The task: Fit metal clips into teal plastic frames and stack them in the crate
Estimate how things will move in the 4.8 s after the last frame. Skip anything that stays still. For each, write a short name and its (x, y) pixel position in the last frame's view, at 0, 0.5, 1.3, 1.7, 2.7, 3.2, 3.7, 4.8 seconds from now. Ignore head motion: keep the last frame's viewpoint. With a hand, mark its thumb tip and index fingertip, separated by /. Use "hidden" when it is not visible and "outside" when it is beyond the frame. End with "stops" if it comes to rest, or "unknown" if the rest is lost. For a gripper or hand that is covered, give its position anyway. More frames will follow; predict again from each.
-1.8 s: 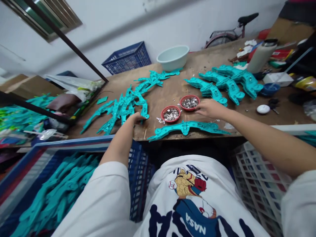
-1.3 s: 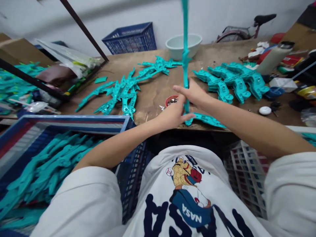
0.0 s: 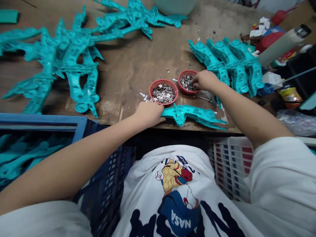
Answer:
small metal clip: hidden hidden (199, 101) (206, 103) (203, 111) (203, 111) (203, 111) hidden
left hand: (162, 119)/(158, 112) (164, 115)/(163, 108) (164, 114)/(167, 106) (165, 115)/(166, 107) (167, 115)/(167, 108) (167, 115)/(167, 108) (164, 116)/(166, 108) unknown
right hand: (191, 84)/(192, 83) (192, 84)/(190, 82) (193, 104)/(197, 105) (200, 104)/(203, 105) (195, 111)/(199, 109) (200, 111)/(198, 109) (201, 112)/(200, 112) (177, 91)/(178, 90)

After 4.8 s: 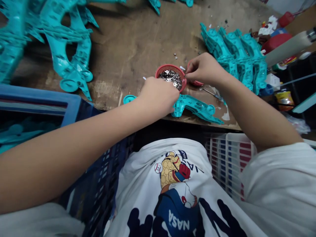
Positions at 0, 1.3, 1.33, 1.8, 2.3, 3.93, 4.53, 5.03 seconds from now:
small metal clip: (186, 76) (194, 101) (194, 101) (194, 102) (192, 101) hidden hidden hidden
right hand: (184, 80)/(185, 79) (194, 102)/(192, 106) (194, 102)/(192, 105) (191, 105)/(191, 106) (194, 101)/(190, 106) (192, 99)/(187, 101) (191, 99)/(185, 100) (190, 99)/(181, 100)

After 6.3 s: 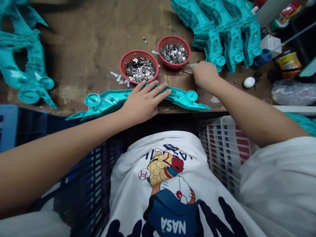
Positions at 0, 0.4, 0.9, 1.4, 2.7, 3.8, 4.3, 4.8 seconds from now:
teal plastic frame: (146, 95) (144, 94) (146, 95) (144, 94) (149, 95) (147, 92) (146, 96) (152, 95)
thin metal tool: hidden (181, 94) (177, 90) (176, 91) (180, 69) hidden hidden hidden
left hand: (156, 108)/(170, 92) (157, 109)/(167, 86) (157, 109)/(171, 86) (156, 111)/(173, 87) (154, 107)/(165, 89) (154, 107)/(161, 92) (156, 107)/(161, 92) (145, 106)/(145, 80)

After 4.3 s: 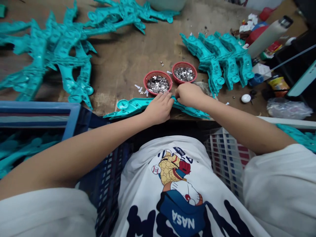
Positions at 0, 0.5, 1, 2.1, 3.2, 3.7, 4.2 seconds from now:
teal plastic frame: (160, 104) (166, 103) (166, 108) outside (302, 214) hidden hidden
stack of teal plastic frames: (161, 109) (161, 109) (165, 113) outside (283, 206) (294, 226) (294, 226)
left hand: (167, 114)/(173, 102) (159, 112)/(161, 92) (144, 110)/(151, 101) unknown
right hand: (180, 97)/(176, 98) (175, 76)/(171, 78) (172, 110)/(155, 104) outside (303, 206)/outside unknown

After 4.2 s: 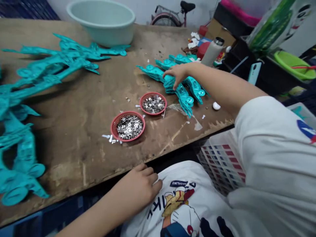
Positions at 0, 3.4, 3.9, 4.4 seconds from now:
stack of teal plastic frames: (170, 81) (312, 199) (302, 188) (302, 188)
right hand: (171, 93)/(165, 81) outside unknown

